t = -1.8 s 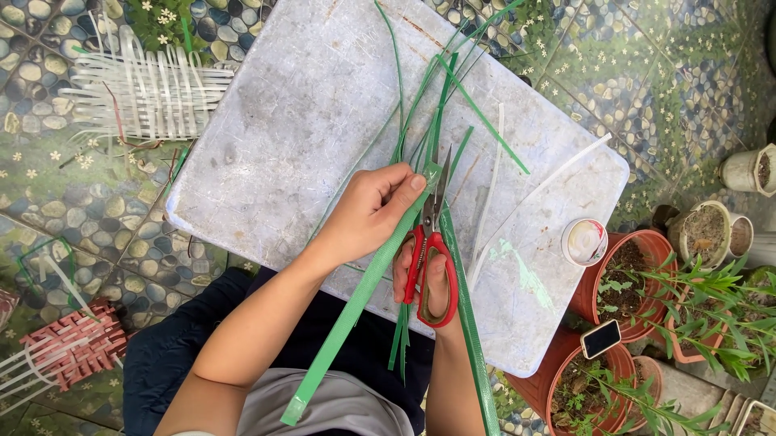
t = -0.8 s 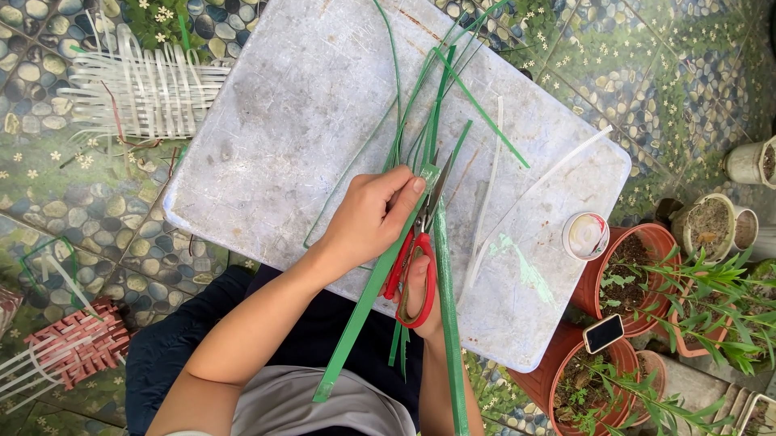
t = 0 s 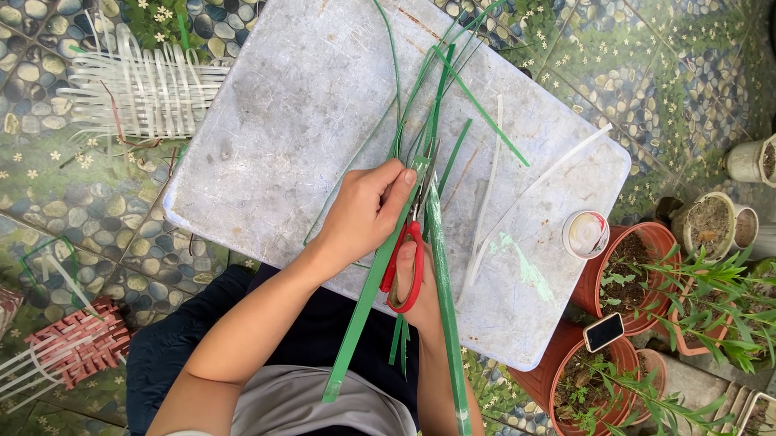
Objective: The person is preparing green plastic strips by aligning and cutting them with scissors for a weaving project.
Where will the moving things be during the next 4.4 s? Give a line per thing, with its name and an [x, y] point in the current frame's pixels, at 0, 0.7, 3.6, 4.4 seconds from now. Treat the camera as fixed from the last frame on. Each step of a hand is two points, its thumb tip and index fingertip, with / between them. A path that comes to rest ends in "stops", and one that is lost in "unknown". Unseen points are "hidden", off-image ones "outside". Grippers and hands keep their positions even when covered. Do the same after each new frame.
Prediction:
red-handled scissors: [413, 230] [485, 224] [576, 181] [575, 166]
wide flat green plastic strip: [375, 279] [332, 223] [320, 183] [320, 183]
wide green plastic strip with clear tape: [447, 308] [440, 241] stops
roll of clear tape: [586, 234] [586, 234] [586, 234] [547, 272]
left hand: [407, 173]/[397, 203] [323, 115]/[336, 149] [531, 209]/[569, 210] [572, 221]/[585, 209]
right hand: [406, 242]/[387, 260] [493, 238]/[440, 238] outside [525, 272]/[561, 253]

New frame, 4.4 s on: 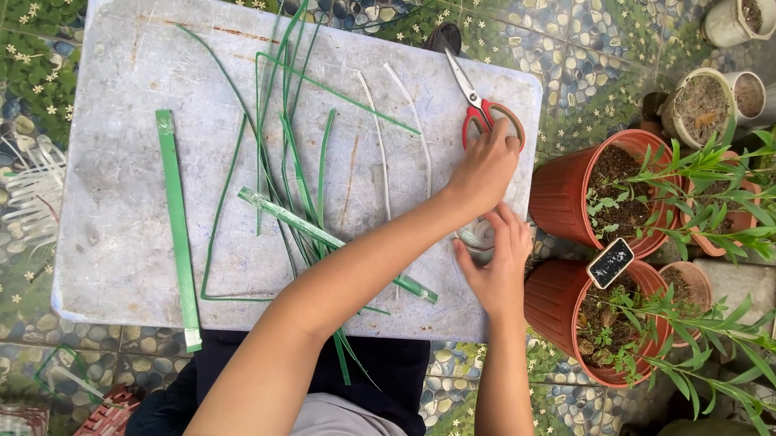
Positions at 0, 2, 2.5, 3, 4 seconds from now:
wide green plastic strip with clear tape: [333, 242] [333, 242] [333, 242] [333, 242] [375, 277]

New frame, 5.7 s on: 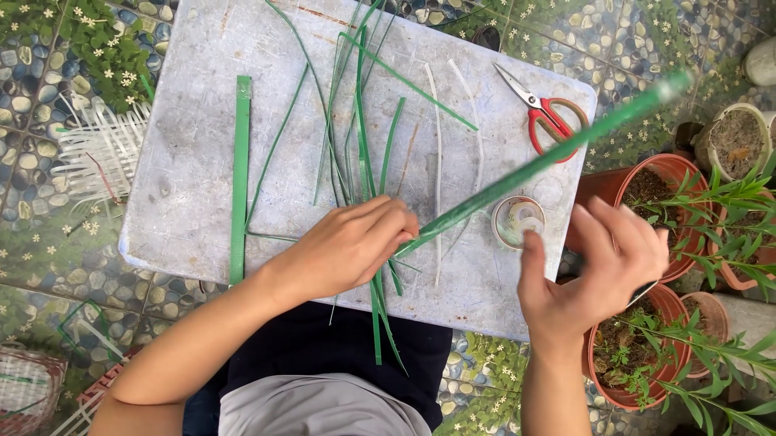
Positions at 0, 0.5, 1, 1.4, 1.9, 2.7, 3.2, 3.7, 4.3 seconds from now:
wide green plastic strip with clear tape: [527, 172] [490, 125] [393, 128] [458, 130] [466, 129] [465, 136] [458, 155] [496, 165] [399, 154]
left hand: [404, 234]/[404, 236] [415, 226]/[422, 226] [349, 106]/[360, 107] [333, 137]/[344, 115] [340, 171]/[365, 185] [365, 208]/[366, 243] [478, 260]/[474, 272] [456, 201]/[527, 194] [439, 239]/[409, 252]
right hand: [533, 233]/[572, 214] [430, 249]/[415, 239] [447, 253]/[435, 254] [480, 262]/[470, 264] [484, 261]/[472, 261] [484, 265]/[473, 264] [491, 321]/[477, 316] [506, 328]/[494, 322] [452, 307]/[448, 308]

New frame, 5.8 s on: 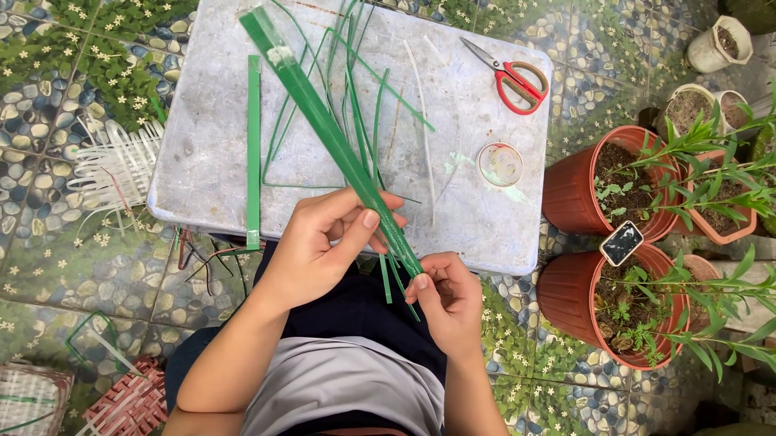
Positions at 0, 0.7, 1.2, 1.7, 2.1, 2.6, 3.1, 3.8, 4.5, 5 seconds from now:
wide green plastic strip with clear tape: [341, 151] [421, 186] [414, 196] [418, 195] [414, 197] [403, 201] [415, 192] [564, 242] [555, 258] [538, 285]
left hand: [377, 216]/[397, 207] [402, 245]/[395, 255] [399, 251]/[407, 260] [410, 258]/[421, 264] [407, 260]/[408, 263] [400, 260]/[391, 268] [403, 247]/[404, 245] [414, 279]/[419, 273] [406, 265]/[404, 255] [389, 250]/[401, 252]
right hand: [420, 274]/[419, 276] [408, 272]/[412, 270] [429, 276]/[418, 277] [430, 272]/[416, 277] [428, 269]/[415, 272] [420, 272]/[410, 276] [425, 263]/[417, 265] [526, 257]/[530, 244] [506, 267]/[517, 244] [464, 264]/[452, 263]

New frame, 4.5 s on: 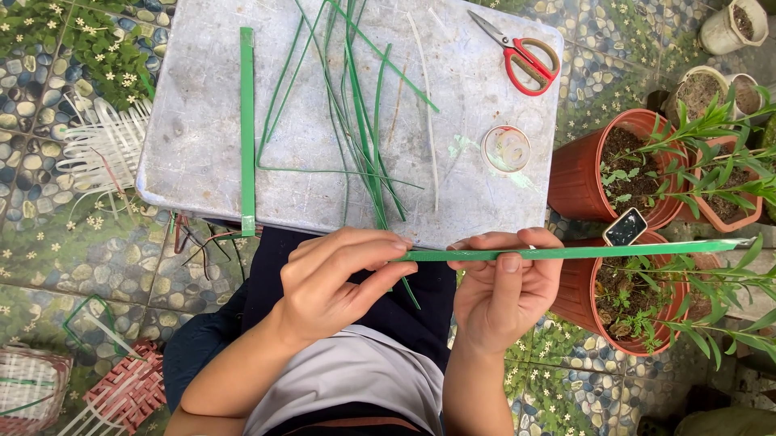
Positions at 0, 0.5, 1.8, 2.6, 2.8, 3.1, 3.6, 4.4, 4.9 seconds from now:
wide green plastic strip with clear tape: [570, 252] [550, 279] [455, 343] [553, 273] [560, 263] [567, 236] [432, 156] [439, 192] [435, 234]
left hand: [410, 258]/[409, 248] [392, 242]/[405, 243] [399, 248]/[397, 224] [385, 258]/[395, 270] [404, 267]/[409, 272] [414, 258]/[413, 235] [416, 257]/[408, 264] [420, 270]/[401, 284] [398, 234]/[411, 223]
right hand: [515, 260]/[527, 235] [470, 256]/[458, 255] [411, 302]/[409, 281] [485, 294]/[454, 260] [482, 269]/[469, 252] [442, 258]/[436, 240] [431, 254]/[417, 267] [445, 270]/[427, 289] [448, 247]/[428, 267]

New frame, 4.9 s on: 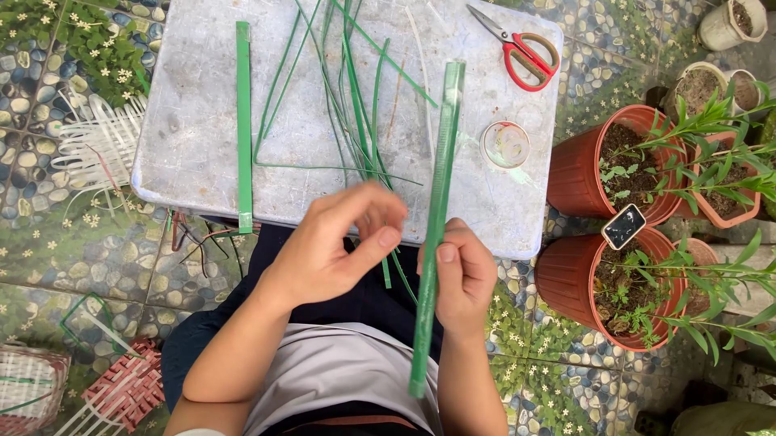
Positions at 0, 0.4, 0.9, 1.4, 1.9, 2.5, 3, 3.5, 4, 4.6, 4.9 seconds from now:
wide green plastic strip with clear tape: [435, 230] [412, 277] [423, 316] [412, 310] [408, 265] [422, 252] [430, 300] [424, 303] [418, 297] [426, 290] [429, 291]
left hand: [398, 229]/[411, 218] [404, 211]/[404, 174] [403, 235]/[419, 216] [396, 239]/[391, 246] [382, 240]/[374, 244] [399, 223]/[400, 230] [416, 234]/[415, 216] [419, 237]/[418, 233] [402, 225]/[397, 232] [411, 223]/[407, 230] [429, 246]/[430, 247]
right hand: [448, 243]/[428, 263] [426, 290]/[404, 269] [423, 269]/[404, 257] [409, 269]/[403, 252] [406, 265]/[403, 233] [419, 252]/[407, 226] [436, 242]/[399, 285] [430, 248]/[394, 268] [426, 243]/[401, 265] [436, 237]/[411, 252] [447, 237]/[420, 244]

